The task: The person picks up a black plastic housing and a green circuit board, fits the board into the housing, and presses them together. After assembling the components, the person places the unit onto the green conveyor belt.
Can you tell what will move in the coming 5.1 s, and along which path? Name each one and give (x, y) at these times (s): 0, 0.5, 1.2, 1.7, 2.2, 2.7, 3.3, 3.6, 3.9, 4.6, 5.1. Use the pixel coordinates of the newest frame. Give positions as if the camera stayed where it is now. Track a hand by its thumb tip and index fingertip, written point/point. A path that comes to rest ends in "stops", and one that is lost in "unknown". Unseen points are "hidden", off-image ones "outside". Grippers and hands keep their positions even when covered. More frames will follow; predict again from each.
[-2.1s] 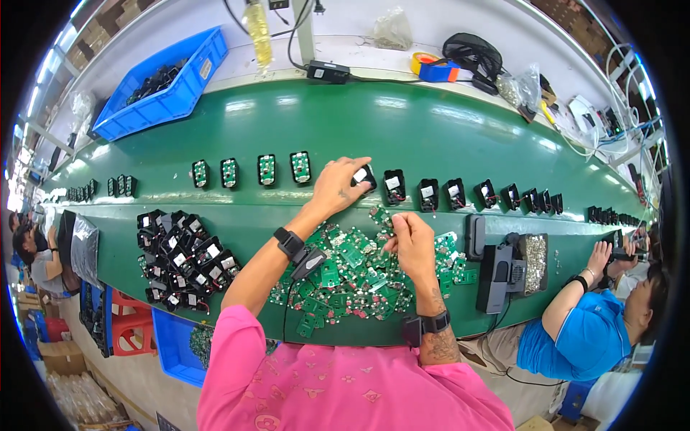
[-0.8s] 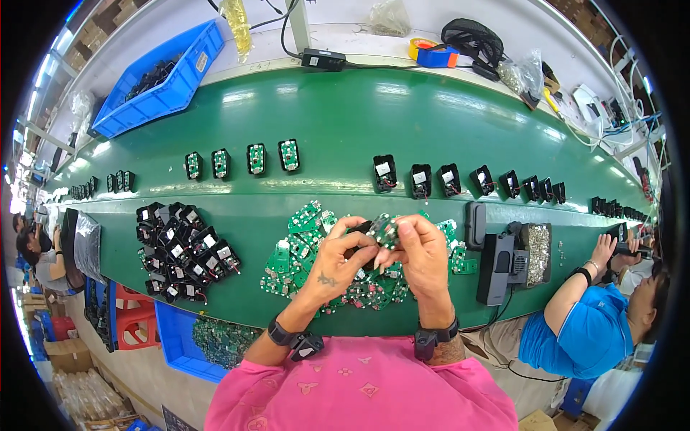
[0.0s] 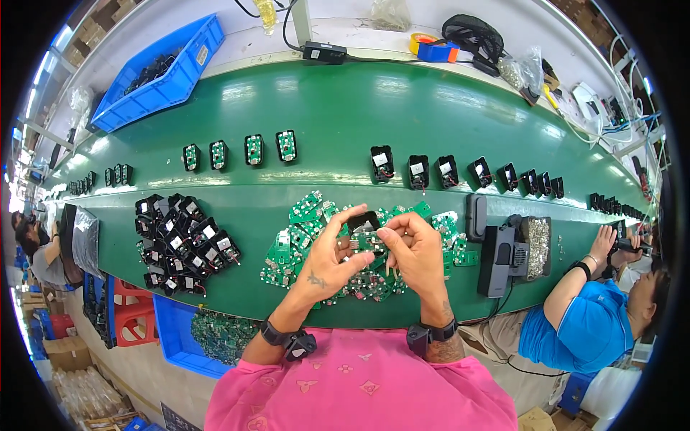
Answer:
black plastic housing: (362, 228) (370, 233) (354, 232) (268, 202) (236, 215) (273, 225) (306, 230) (306, 229) (304, 234) (339, 244) (339, 230)
green circuit board: (367, 240) (364, 245) (348, 244) (271, 210) (246, 230) (282, 239) (315, 243) (306, 235) (309, 244) (343, 256) (339, 232)
left hand: (372, 257)/(364, 211) (373, 249)/(373, 215) (363, 251)/(365, 219) (316, 228)/(306, 191) (290, 243)/(288, 205) (307, 252)/(314, 218) (329, 256)/(337, 223) (324, 240)/(326, 208) (329, 252)/(321, 210) (352, 247)/(359, 216) (342, 243)/(348, 205)
right hand: (382, 230)/(384, 230) (367, 244)/(363, 237) (354, 250)/(352, 241) (328, 227)/(329, 220) (311, 243)/(315, 241) (330, 251)/(331, 249) (347, 253)/(350, 252) (340, 238)/(348, 236) (347, 237)/(348, 229) (362, 247)/(374, 257) (362, 231)/(370, 240)

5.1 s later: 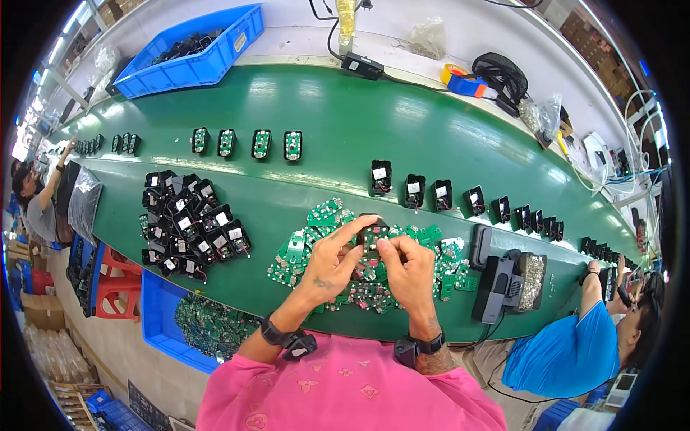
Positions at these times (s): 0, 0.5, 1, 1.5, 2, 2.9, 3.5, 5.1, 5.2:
black plastic housing: (373, 238) (356, 239) (340, 228) (323, 151) stops
green circuit board: (373, 240) (356, 239) (340, 228) (323, 150) stops
black plastic housing: (381, 177) (381, 177) (381, 177) (381, 177) (372, 177) (346, 241) (354, 247) (373, 248) (373, 248)
green circuit board: hidden hidden hidden hidden (376, 228) (373, 251) (362, 251) (367, 257) (367, 258)
left hand: (357, 252)/(370, 217) (360, 239)/(365, 221) (346, 219)/(351, 204) (334, 150)/(335, 128) (378, 191)/(382, 156) (351, 253)/(362, 237) (352, 261)/(364, 248) (362, 265)/(374, 227) (362, 265)/(375, 228)
right hand: (380, 243)/(385, 253) (371, 240)/(376, 215) (356, 221)/(359, 202) (388, 226)/(392, 219) (377, 236)/(383, 225) (387, 248)/(390, 235) (376, 249)/(380, 241) (374, 269)/(376, 268) (374, 269)/(376, 268)

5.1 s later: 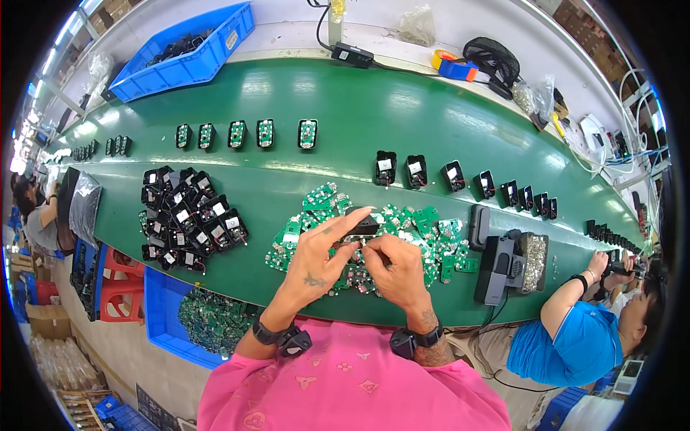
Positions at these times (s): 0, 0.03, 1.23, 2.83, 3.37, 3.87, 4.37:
left hand: (356, 246)/(365, 207) (356, 246)/(366, 208) (353, 246)/(367, 218) (347, 236)/(352, 203) (349, 223)/(355, 205) (351, 217)/(359, 205) (351, 216)/(359, 205)
right hand: (368, 250)/(370, 249) (368, 250)/(370, 250) (364, 252)/(366, 250) (362, 235)/(372, 246) (363, 234)/(369, 200) (369, 231)/(371, 201) (368, 230)/(370, 203)

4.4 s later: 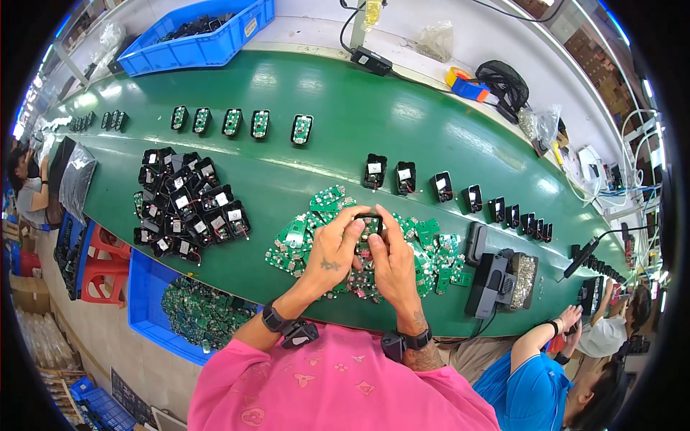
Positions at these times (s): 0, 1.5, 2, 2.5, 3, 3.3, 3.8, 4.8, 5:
black plastic housing: (369, 233) (325, 175) (329, 135) stops
green circuit board: (369, 234) (326, 174) (329, 134) stops
black plastic housing: (374, 171) (374, 171) (374, 171) (370, 163) (332, 210) (347, 230) (364, 239) (378, 230) (380, 233)
green circuit board: hidden hidden hidden hidden (372, 229) (355, 244) (358, 251) (372, 249) (374, 252)
left hand: (361, 221)/(369, 211) (313, 163)/(320, 152) (344, 154)/(361, 126) (363, 185)/(373, 153) (333, 225)/(339, 224) (346, 252)/(356, 243) (360, 259)/(359, 223) (362, 254)/(362, 225) (363, 255)/(367, 228)
right hand: (375, 237)/(380, 210) (329, 184)/(337, 163) (385, 230)/(389, 221) (352, 243)/(355, 232) (388, 225)/(381, 226) (378, 235)/(369, 236) (369, 251)/(373, 240) (374, 259)/(376, 259) (374, 263)/(376, 264)

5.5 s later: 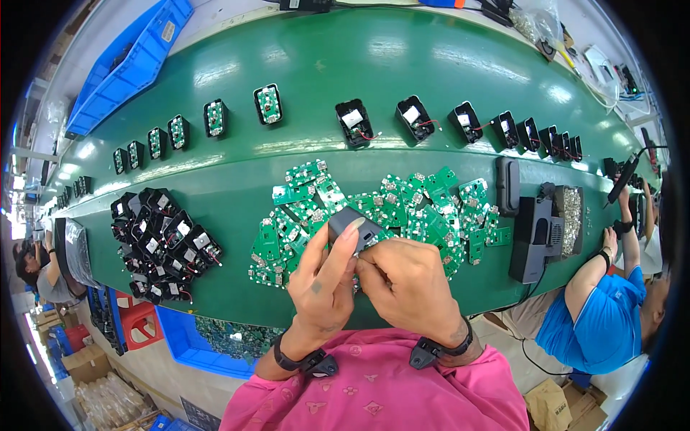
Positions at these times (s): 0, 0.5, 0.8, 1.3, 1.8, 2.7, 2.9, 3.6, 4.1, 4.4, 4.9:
black plastic housing: (354, 230) (343, 238) (342, 244) (350, 249) (320, 259) (288, 215) (271, 126) (273, 100) stops
green circuit board: (361, 251) (338, 264) (336, 281) (347, 294) (316, 270) (282, 217) (268, 126) (273, 99) stops
black plastic housing: (354, 123) (354, 123) (354, 123) (354, 123) (354, 123) (354, 123) (354, 123) (330, 122) (313, 156) (322, 171) (331, 173)
green circuit board: hidden hidden hidden hidden hidden hidden hidden hidden (368, 186) (360, 197) (345, 201)
left hand: (349, 255)/(353, 231) (357, 269)/(326, 218) (351, 271)/(333, 222) (348, 265)/(346, 228) (335, 265)/(325, 224) (301, 194)/(300, 173) (284, 117)/(282, 104) (345, 144)/(333, 93) (342, 186)/(349, 173) (346, 203)/(351, 188) (363, 216)/(331, 149)
right hand: (363, 266)/(367, 268) (368, 254)/(371, 249) (359, 274)/(366, 268) (360, 281)/(375, 286) (351, 253)/(371, 266) (332, 206)/(329, 177) (383, 192)/(383, 163) (347, 199)/(354, 188) (395, 174)/(390, 167) (377, 183)/(372, 175) (363, 192)/(365, 181)

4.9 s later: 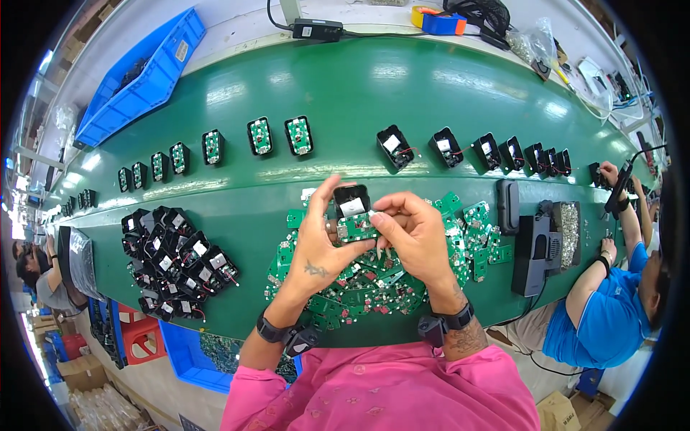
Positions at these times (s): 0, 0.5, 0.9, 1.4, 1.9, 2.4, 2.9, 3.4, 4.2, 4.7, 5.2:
black plastic housing: (351, 205) (369, 210) (368, 211) (349, 197) (360, 200) (367, 207) (359, 205) (359, 207) (366, 208) (361, 217) (320, 137)
green circuit board: (358, 226) (365, 222) (365, 221) (361, 214) (364, 224) (368, 228) (368, 221) (376, 234) (365, 212) (362, 217) (321, 133)
left hand: (374, 240)/(344, 177) (370, 233)/(362, 188) (372, 228)/(361, 191) (356, 228)/(339, 189) (359, 235)/(351, 198) (359, 235)/(366, 204) (367, 236)/(347, 182) (357, 234)/(355, 189) (358, 226)/(355, 188) (356, 215)/(352, 198) (312, 129)/(307, 119)
right hand: (375, 218)/(375, 208) (376, 224)/(374, 208) (370, 230)/(370, 222) (380, 225)/(382, 221) (375, 236)/(379, 235) (375, 231)/(378, 231) (381, 220)/(381, 218) (383, 224)/(392, 241) (375, 218)/(388, 233) (369, 215)/(365, 187) (386, 190)/(385, 176)

